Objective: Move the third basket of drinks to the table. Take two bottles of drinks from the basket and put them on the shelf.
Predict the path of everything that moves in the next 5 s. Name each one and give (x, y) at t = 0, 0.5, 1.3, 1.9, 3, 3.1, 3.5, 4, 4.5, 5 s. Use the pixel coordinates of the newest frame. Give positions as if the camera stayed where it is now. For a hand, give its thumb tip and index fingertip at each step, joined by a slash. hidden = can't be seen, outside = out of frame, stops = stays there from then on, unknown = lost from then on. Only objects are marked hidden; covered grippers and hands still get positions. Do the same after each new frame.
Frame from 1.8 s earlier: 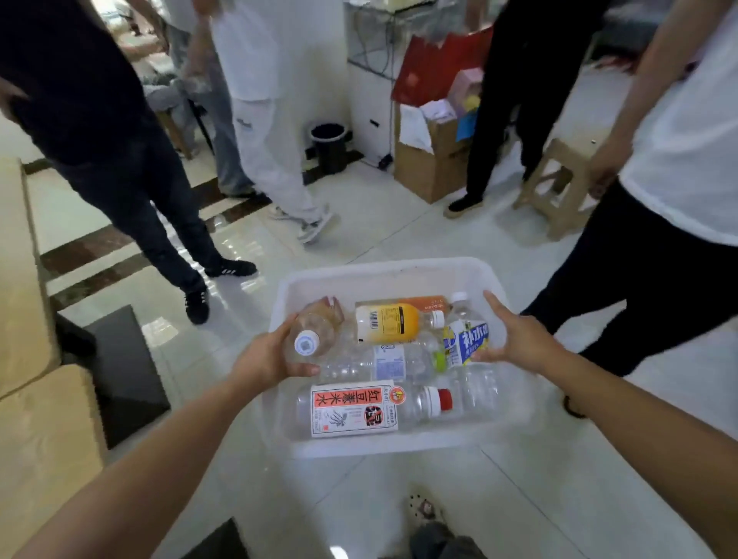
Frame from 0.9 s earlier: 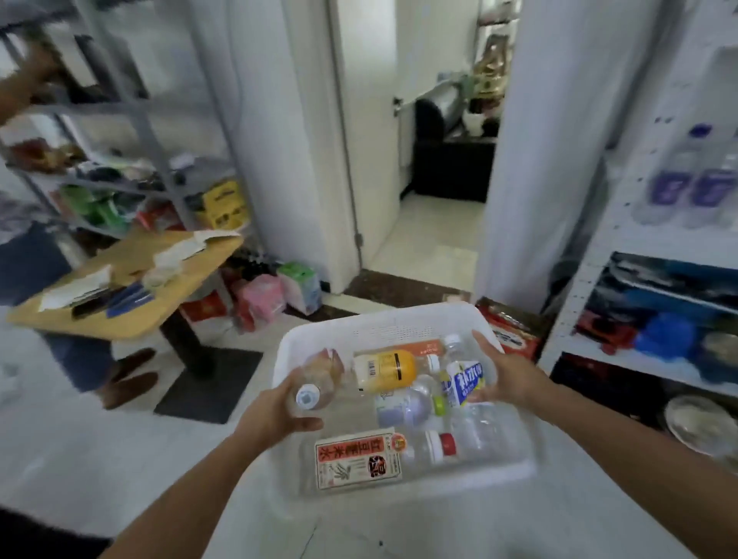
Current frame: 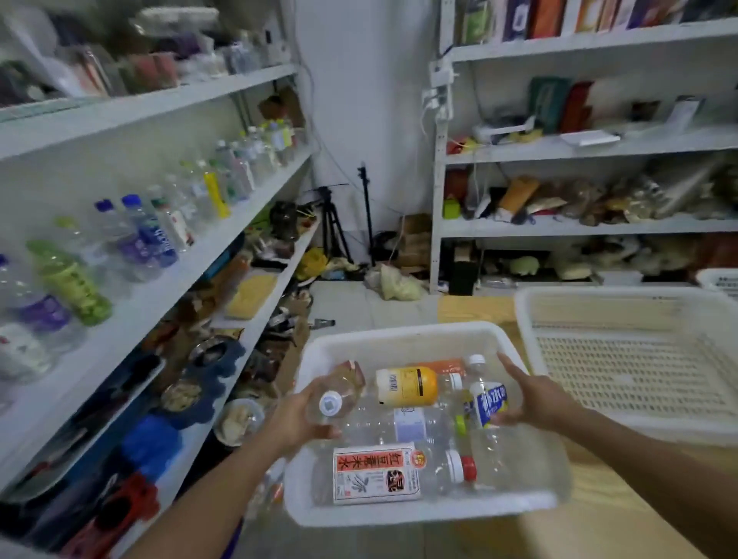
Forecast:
white plastic basket with fine mesh bottom: (421, 426) (471, 378) (503, 355) (515, 315) (510, 300) stops
amber bottle with red and gold label: (339, 390) (429, 324) (512, 312) (535, 292) (535, 272) (539, 277) (547, 287) (549, 290) (548, 294) (565, 294)
clear bottle with blue and yellow label: (489, 409) (534, 406) (544, 419) (541, 371) (548, 392) (549, 392) (549, 393) (557, 334) (546, 320) (543, 332)
small yellow bottle with white cap: (409, 386) (481, 355) (536, 359) (550, 329) stops
square bottle with white and red label: (385, 473) (426, 401) (466, 363) (486, 332) stops
clear water bottle with green cap: (401, 425) (462, 391) (508, 388) (525, 364) stops
bottle with orange label and brown cap: (435, 368) (510, 354) (565, 374) (572, 342) (563, 330) stops
left hand: (341, 438)/(330, 379) (413, 354)/(426, 322) (481, 324)/(521, 309) (504, 295)/(547, 289) (550, 262)/(564, 269) (551, 267)/(565, 277) (521, 297)/(558, 284) (519, 299)/(554, 301) (514, 299)/(545, 301) (533, 293)/(558, 304)
right hand: (487, 422)/(499, 349) (517, 409)/(585, 376) (536, 415)/(624, 436) (539, 373)/(616, 403) (525, 386)/(535, 409) (523, 388)/(533, 411) (519, 385)/(534, 407) (522, 325)/(558, 348) (509, 312)/(528, 325) (517, 311)/(542, 342)

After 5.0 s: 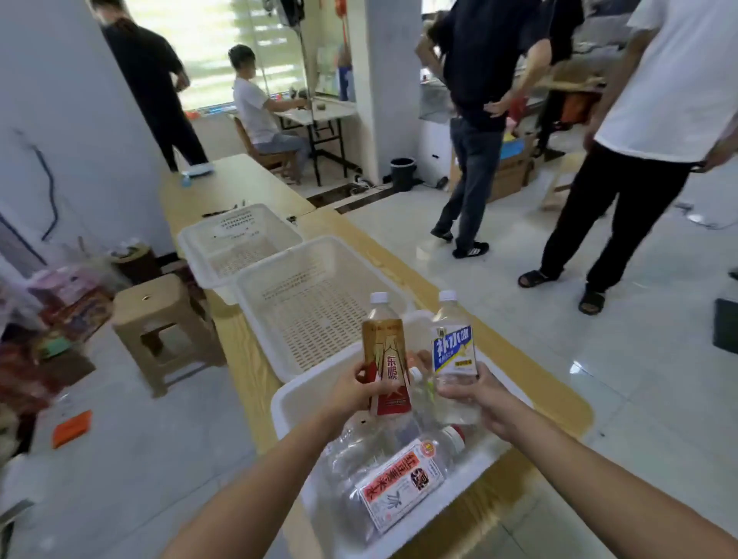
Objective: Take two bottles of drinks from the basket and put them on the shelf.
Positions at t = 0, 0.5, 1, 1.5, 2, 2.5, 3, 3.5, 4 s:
amber bottle with red and gold label: (385, 355) outside hidden hidden hidden hidden hidden hidden hidden
clear bottle with blue and yellow label: (454, 357) outside hidden hidden hidden hidden hidden hidden hidden
left hand: (399, 387)/(389, 366) outside unknown
right hand: (434, 396)/(446, 367) outside unknown

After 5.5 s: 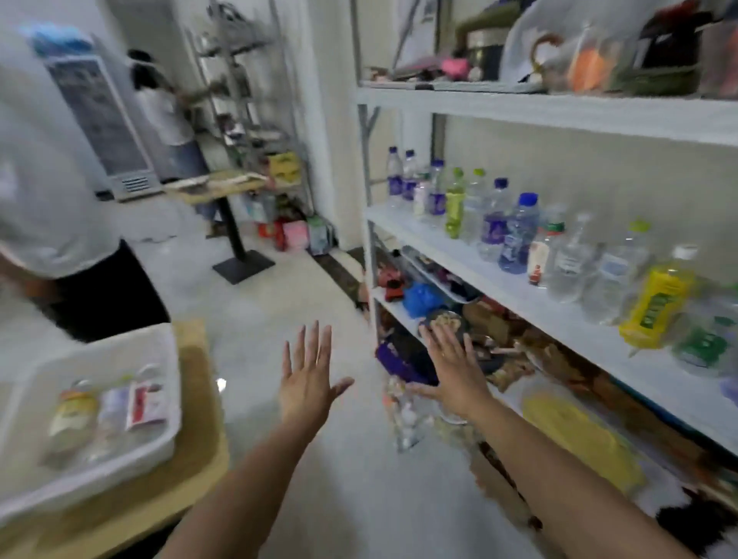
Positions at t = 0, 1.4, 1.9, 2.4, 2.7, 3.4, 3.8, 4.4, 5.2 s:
small yellow bottle with white cap: (73, 417) (56, 398) (52, 406) (51, 407) (57, 406) (66, 396) (89, 353) (316, 251) (366, 205)
square bottle with white and red label: (145, 403) (132, 381) (134, 389) (125, 384) (124, 386) (128, 387) (143, 348) (367, 259) (401, 210)
left hand: (351, 392)/(324, 340) (92, 408)/(43, 417) (79, 411)/(73, 414) (78, 415)/(83, 424) (97, 409)/(92, 421) (98, 397)/(100, 405) (114, 369)/(117, 363) (326, 267)/(327, 256) (369, 219)/(372, 209)
right hand: (400, 385)/(422, 323) (118, 409)/(161, 366) (143, 388)/(164, 379) (127, 394)/(149, 373) (123, 405)/(148, 389) (120, 419)/(151, 394) (142, 381)/(153, 366) (359, 288)/(379, 269) (393, 234)/(411, 219)

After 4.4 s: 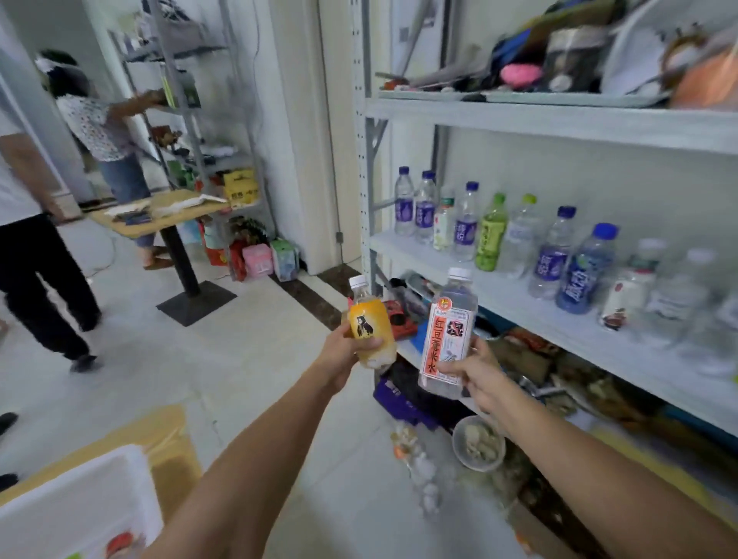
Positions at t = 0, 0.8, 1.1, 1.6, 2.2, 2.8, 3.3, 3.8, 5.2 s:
small yellow bottle with white cap: (370, 326) (388, 243) (370, 227) (382, 225) (389, 220) stops
square bottle with white and red label: (449, 334) (439, 250) (409, 227) (412, 224) stops
left hand: (383, 346)/(375, 326) (393, 259)/(389, 244) (369, 240)/(371, 225) (379, 238)/(384, 223) (386, 233)/(391, 219) (387, 233)/(389, 218) (294, 245)/(278, 226) (65, 462)/outside outside
right hand: (434, 372)/(451, 338) (426, 277)/(444, 256) (399, 249)/(417, 232) (401, 243)/(418, 231) (401, 239)/(417, 230) (400, 245)/(423, 236) (309, 255)/(318, 237) (100, 426)/(42, 409) (142, 558)/outside

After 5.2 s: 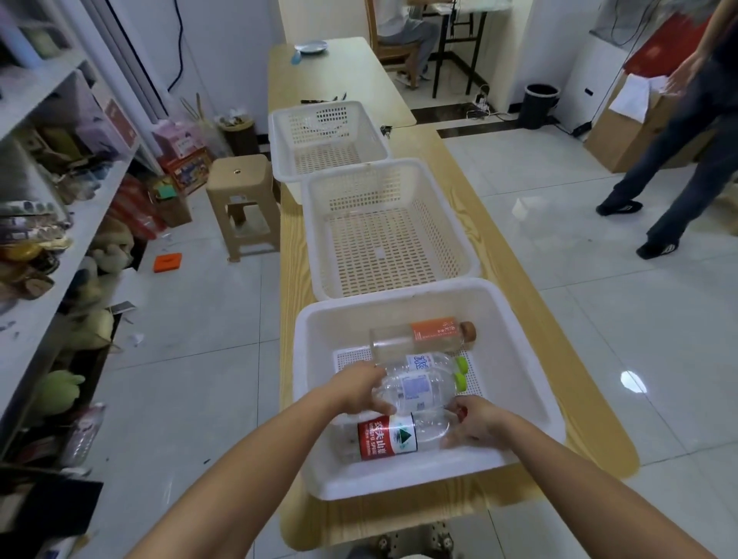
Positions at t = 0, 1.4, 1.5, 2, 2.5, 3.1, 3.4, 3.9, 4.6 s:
clear water bottle with green cap: (406, 391) (368, 366) (366, 368) (377, 365) (581, 403) hidden hidden hidden hidden
water bottle with red cap and red label: (394, 436) (419, 383) (418, 383) (466, 370) (699, 465) hidden hidden hidden hidden
left hand: (395, 406)/(387, 379) (376, 375)/(376, 363) (372, 382)/(378, 367) (398, 379)/(398, 362) (580, 435)/(585, 410) outside unknown
right hand: (438, 446)/(442, 417) (388, 420)/(403, 394) (387, 416)/(407, 393) (441, 402)/(454, 378) (622, 470)/(648, 447) unknown

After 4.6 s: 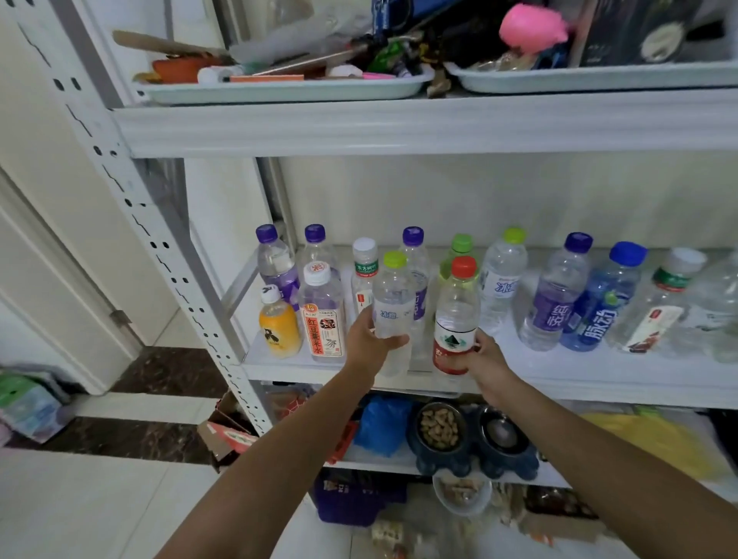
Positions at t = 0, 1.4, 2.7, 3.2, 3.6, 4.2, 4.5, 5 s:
water bottle with red cap and red label: (457, 317) (432, 311) (422, 309) hidden hidden hidden hidden hidden
left hand: (408, 341)/(389, 311) (399, 348)/(370, 317) (338, 500)/(264, 465) unknown
right hand: (437, 364)/(449, 333) (416, 367)/(434, 327) (380, 502)/(354, 427) unknown

